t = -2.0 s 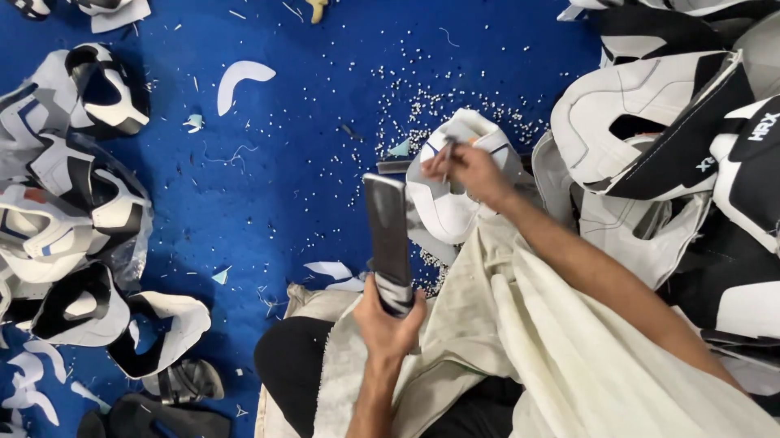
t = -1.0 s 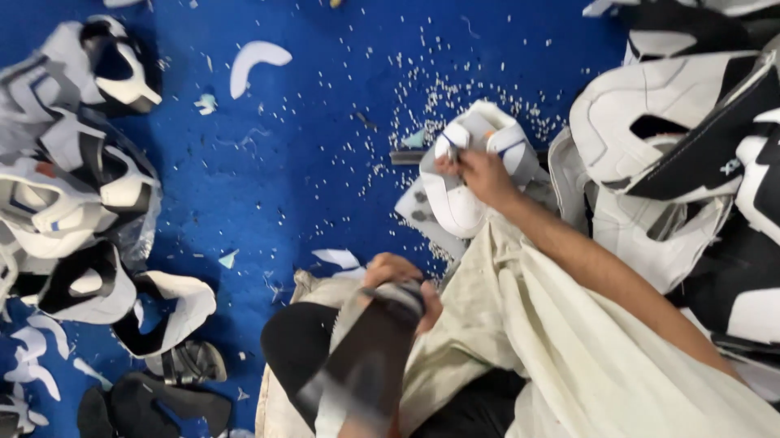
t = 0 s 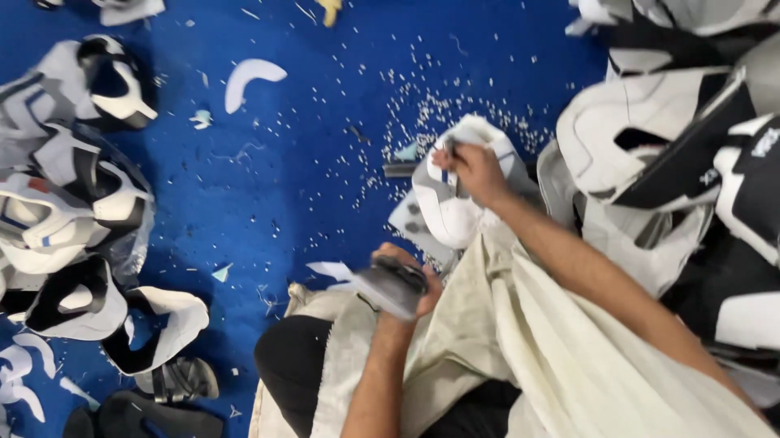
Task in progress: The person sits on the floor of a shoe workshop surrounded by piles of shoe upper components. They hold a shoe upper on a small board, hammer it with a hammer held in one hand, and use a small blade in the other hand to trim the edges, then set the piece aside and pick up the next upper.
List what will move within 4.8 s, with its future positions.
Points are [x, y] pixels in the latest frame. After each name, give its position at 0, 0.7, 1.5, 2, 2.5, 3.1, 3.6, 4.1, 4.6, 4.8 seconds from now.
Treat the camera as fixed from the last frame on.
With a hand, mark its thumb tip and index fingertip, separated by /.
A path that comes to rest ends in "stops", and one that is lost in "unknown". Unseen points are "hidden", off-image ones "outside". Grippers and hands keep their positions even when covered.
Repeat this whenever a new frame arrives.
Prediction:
flat metal bar hammer with wrapped handle: [392, 287] [414, 221] [377, 290] [355, 334] [355, 334] [355, 334] [355, 334] [355, 334] [355, 334] [383, 268]
thin metal punch tool: [451, 161] [460, 159] [657, 15] hidden hidden [534, 164] [520, 166] [506, 168] [493, 169] [468, 174]
white and grey shoe upper with blue stripes: [463, 179] [463, 179] [463, 179] [466, 188] outside [76, 174] stops
white and grey shoe upper with blue stripes: hidden hidden outside [542, 62] [494, 163] [475, 210] [506, 147] [460, 178] stops
left hand: [430, 261]/[407, 254] [433, 261]/[410, 255] [391, 314]/[362, 306] [456, 185]/[428, 170] [496, 229]/[434, 190] [439, 233]/[434, 201] [470, 152]/[482, 121] [450, 245]/[463, 212] [432, 282]/[434, 251] [392, 322]/[367, 272]
right hand: [444, 155]/[440, 157] [448, 154]/[438, 145] [619, 27]/[634, 3] unknown

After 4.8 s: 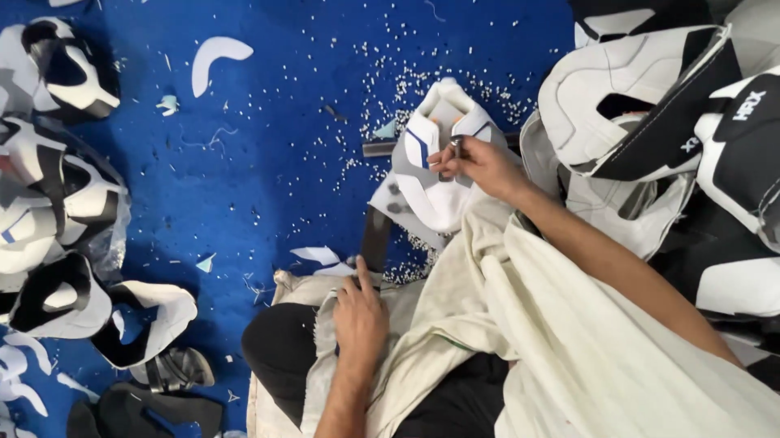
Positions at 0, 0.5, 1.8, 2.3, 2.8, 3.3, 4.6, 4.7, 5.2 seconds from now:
flat metal bar hammer with wrapped handle: [372, 253] [374, 260] [418, 220] [427, 211] [428, 207] [435, 198] [295, 386] [340, 399] [356, 257]
thin metal punch tool: [457, 150] [453, 161] [468, 156] [469, 149] [472, 140] [466, 143] [437, 148] [435, 159] [443, 148]
left hand: [385, 306]/[356, 257] [405, 328]/[365, 276] [438, 271]/[415, 258] [443, 261]/[420, 251] [444, 253]/[422, 242] [443, 247]/[420, 226] [416, 337]/[377, 313] [420, 317]/[388, 301] [412, 296]/[380, 272]
right hand: [452, 163]/[452, 164] [450, 172]/[445, 168] [460, 157]/[456, 157] [467, 152]/[458, 144] [469, 140]/[460, 134] [472, 138]/[460, 129] [437, 160]/[428, 158] [437, 168]/[424, 164] [438, 154]/[432, 155]

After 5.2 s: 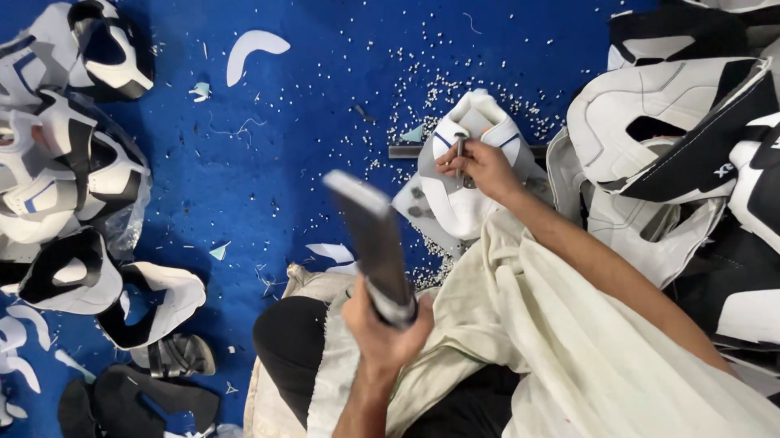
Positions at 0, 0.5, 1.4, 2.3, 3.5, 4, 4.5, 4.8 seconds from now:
flat metal bar hammer with wrapped handle: [375, 249] [419, 232] [433, 215] [381, 223] [397, 283] stops
thin metal punch tool: [459, 155] [466, 161] hidden [458, 120] [659, 50] [490, 248] [530, 192] [549, 165]
white and grey shoe upper with blue stripes: [470, 163] [470, 163] [470, 163] [470, 163] [477, 110] [109, 295] [151, 240] [151, 240]
black and white shoe upper: [668, 39] [668, 39] [668, 39] [668, 39] [619, 22] [462, 169] [460, 172] [479, 102]
left hand: [425, 294]/[394, 268] [436, 280]/[410, 266] [436, 261]/[412, 251] [430, 273]/[396, 255] [436, 114]/[418, 108] [519, 223]/[492, 196] [427, 166]/[435, 141] [441, 153]/[459, 129]
right hand: [454, 160]/[448, 160] [458, 164]/[451, 165] [456, 168]/[441, 158] [453, 122]/[448, 123] [638, 56]/[639, 52] [486, 240]/[467, 216] [473, 197]/[466, 135] [524, 118]/[496, 89]

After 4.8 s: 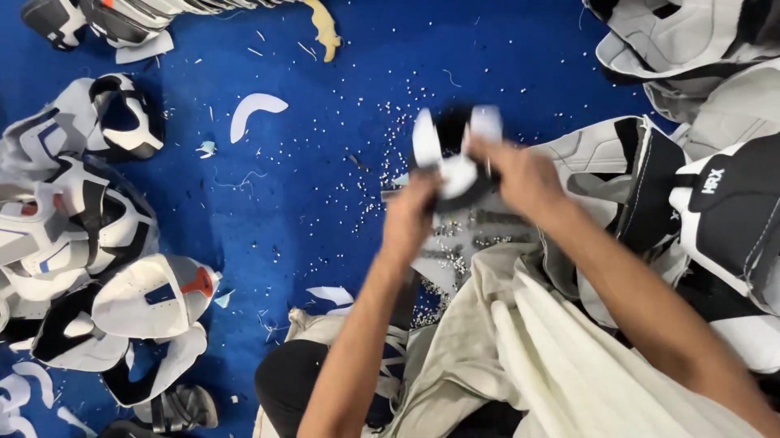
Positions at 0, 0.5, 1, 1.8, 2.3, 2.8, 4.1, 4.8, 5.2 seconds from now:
flat metal bar hammer with wrapped handle: [399, 328] [399, 328] [397, 304] [415, 309] [355, 320] [388, 259] [443, 247] [417, 249] [333, 383]
thin metal punch tool: [528, 210] [550, 175] [462, 198] [456, 226] [461, 192] [465, 187] [462, 199] [498, 147] [440, 195]
black and white shoe upper: [456, 158] [443, 205] [453, 200] stops
black and white shoe upper: [609, 180] [588, 164] [569, 151] stops
left hand: [427, 204]/[441, 182] [444, 274]/[447, 251] [405, 349]/[375, 308] [442, 317]/[418, 296] [431, 328]/[402, 304] [431, 303]/[404, 286] [449, 289]/[421, 263] [435, 298]/[411, 286] [424, 360]/[381, 331]
right hand: [500, 169]/[472, 146] [546, 179]/[531, 159] [456, 200]/[456, 203] [452, 227]/[440, 215] [455, 200]/[452, 204] [462, 183]/[458, 188] [462, 191]/[453, 182] [485, 158]/[485, 159] [434, 203]/[430, 205]

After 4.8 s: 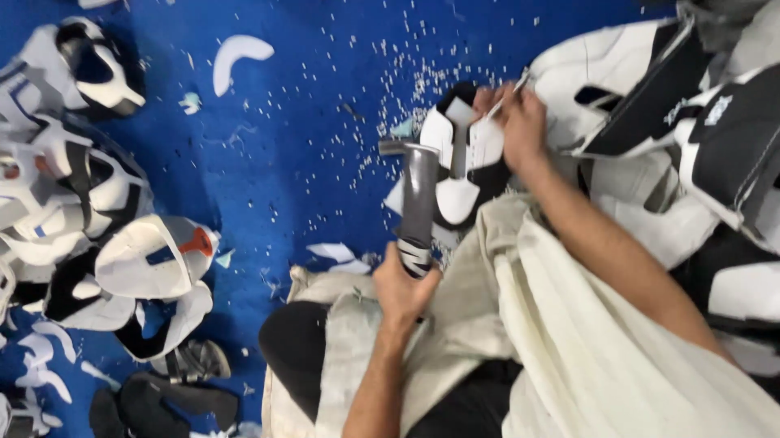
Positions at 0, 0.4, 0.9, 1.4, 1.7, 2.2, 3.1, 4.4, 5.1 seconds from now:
flat metal bar hammer with wrapped handle: [417, 212] [330, 355] [388, 241] [418, 213] [363, 321] [387, 271] [417, 209] [391, 281] [391, 281]
thin metal punch tool: [507, 96] [442, 151] [448, 132] [449, 135] [449, 136] [448, 131] [450, 112] hidden hidden
black and white shoe upper: [461, 156] [461, 156] [461, 156] [461, 156] [461, 156] [461, 156] [461, 156] [303, 86] [69, 78]
black and white shoe upper: [615, 91] [615, 91] [615, 91] [615, 91] [615, 91] [615, 91] [615, 91] [532, 141] [446, 109]
left hand: [435, 262]/[411, 249] [423, 327]/[379, 299] [422, 284]/[394, 265] [429, 264]/[406, 256] [432, 283]/[403, 281] [433, 273]/[405, 262] [431, 264]/[403, 248] [332, 145]/[326, 140] [429, 173]/[429, 134]
right hand: [492, 109]/[492, 110] [435, 160]/[431, 163] [444, 135]/[441, 142] [442, 175]/[423, 162] [441, 138]/[439, 141] [441, 132]/[439, 134] [444, 114]/[440, 121] [565, 122]/[572, 122] [505, 125]/[486, 103]

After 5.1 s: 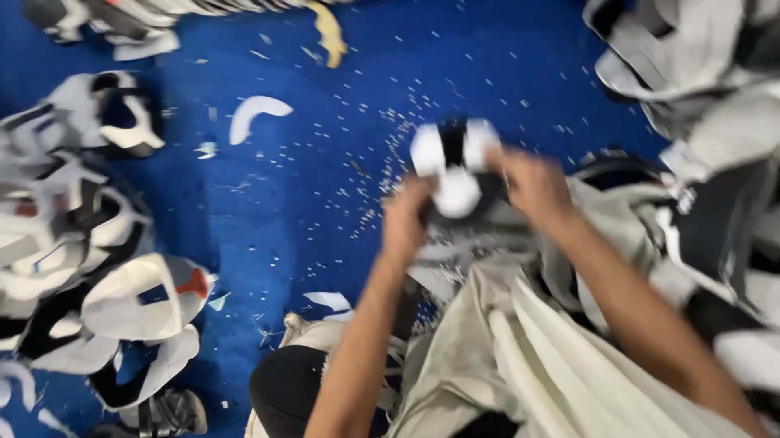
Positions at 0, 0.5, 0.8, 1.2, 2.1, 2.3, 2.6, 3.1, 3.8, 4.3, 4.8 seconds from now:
flat metal bar hammer with wrapped handle: [400, 335] [400, 335] [400, 335] [400, 335] [394, 305] [405, 274] [454, 265] [394, 294] [408, 334] [428, 318] [432, 299]
thin metal punch tool: hidden hidden hidden [560, 181] [477, 203] [475, 210] [480, 205] [487, 198] [482, 194] [482, 186] [489, 182]
black and white shoe upper: [118, 119] outside outside hidden hidden hidden hidden hidden hidden hidden hidden
black and white shoe upper: [457, 170] [462, 207] [469, 205] stops
left hand: [436, 225]/[439, 189] [460, 280]/[459, 260] [423, 249]/[400, 228] [435, 243]/[409, 216] [405, 366]/[372, 317] [425, 359]/[384, 296] [455, 312]/[429, 289] [443, 335]/[411, 316] [451, 304]/[430, 296] [458, 294]/[433, 280] [456, 286]/[432, 271]
right hand: [507, 185]/[491, 165] [499, 244]/[483, 219] [539, 220]/[525, 200] [543, 189]/[539, 181] [473, 212]/[473, 214] [469, 219]/[461, 211] [474, 230]/[461, 217] [480, 198]/[473, 202] [479, 197]/[472, 199] [478, 187]/[470, 186] [484, 181]/[475, 181]

